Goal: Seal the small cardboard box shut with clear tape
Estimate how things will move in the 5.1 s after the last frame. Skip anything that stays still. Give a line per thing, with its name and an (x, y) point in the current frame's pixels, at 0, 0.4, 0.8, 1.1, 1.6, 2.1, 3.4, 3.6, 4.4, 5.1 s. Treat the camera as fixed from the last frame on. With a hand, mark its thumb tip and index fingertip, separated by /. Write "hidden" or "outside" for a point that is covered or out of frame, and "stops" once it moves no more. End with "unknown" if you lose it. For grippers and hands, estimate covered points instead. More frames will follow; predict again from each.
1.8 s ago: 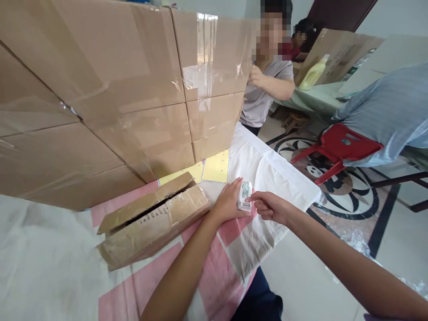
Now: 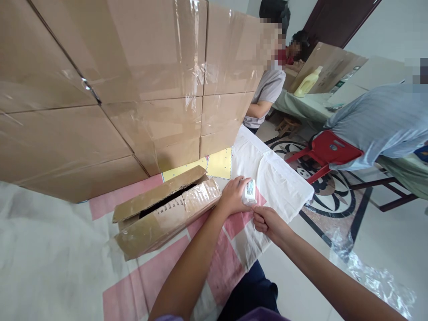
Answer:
strip of clear tape: (252, 207) (250, 206) (250, 206) (250, 207) (255, 213) (264, 214) (231, 201) (227, 201) (192, 194) (163, 186)
left hand: (254, 209)/(251, 180) (253, 207)/(251, 180) (253, 207)/(252, 180) (254, 208)/(252, 180) (250, 210)/(251, 179) (263, 202)/(262, 197) (231, 196)/(228, 208) (228, 196)/(224, 209) (142, 199)/(150, 216) (140, 186)/(144, 198)
right hand: (250, 205)/(263, 218) (249, 204)/(260, 219) (250, 204)/(258, 216) (250, 205)/(257, 215) (255, 214)/(256, 221) (265, 217)/(262, 222) (233, 204)/(225, 208) (229, 205)/(223, 209) (231, 192)/(222, 189) (216, 176)/(213, 179)

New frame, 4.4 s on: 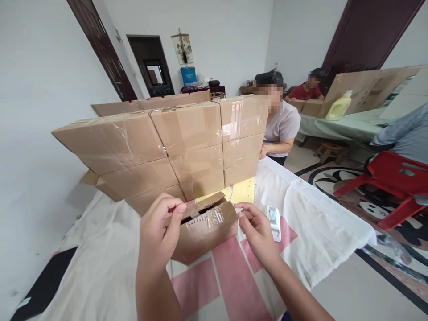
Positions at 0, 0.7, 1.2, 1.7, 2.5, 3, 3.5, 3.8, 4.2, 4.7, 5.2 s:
small cardboard box: (203, 229) (203, 229) (213, 219) (215, 214) (217, 216) (220, 212) (216, 218) (218, 217) (217, 216) (215, 218) (213, 221)
strip of clear tape: (209, 207) (193, 200) (207, 210) (210, 212) (213, 215) (214, 215) (213, 213) (212, 215) (214, 213) (214, 215) (213, 211)
left hand: (182, 203)/(185, 213) (181, 199)/(182, 207) (203, 207)/(196, 218) (206, 209)/(198, 218) (208, 213)/(204, 220) (209, 212)/(205, 217) (209, 212)/(203, 212) (207, 212)/(203, 212) (209, 210)/(204, 215) (209, 214)/(204, 219) (209, 209)/(204, 215)
right hand: (239, 210)/(234, 209) (229, 198)/(228, 201) (224, 214)/(219, 207) stops

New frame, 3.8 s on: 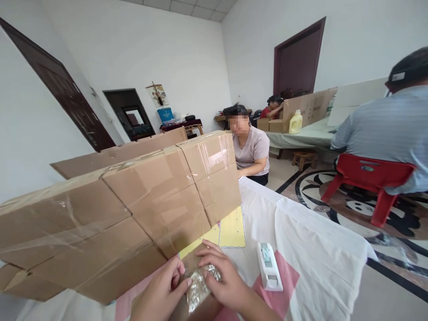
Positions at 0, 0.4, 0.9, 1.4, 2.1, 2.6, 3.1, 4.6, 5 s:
small cardboard box: (196, 287) (195, 286) (192, 291) (189, 297) (183, 301) (184, 299) (184, 298) (182, 301) (180, 302)
strip of clear tape: (194, 279) (194, 278) (193, 281) (191, 276) (185, 278) (183, 280) (183, 282) (181, 276) (181, 281)
left hand: (186, 278)/(181, 279) (187, 276)/(181, 284) (186, 283)/(181, 292) (185, 276)/(180, 288) (180, 278)/(177, 292) (180, 282)/(176, 287) (181, 284)/(175, 286) (175, 273)/(169, 268) (182, 279)/(176, 269)

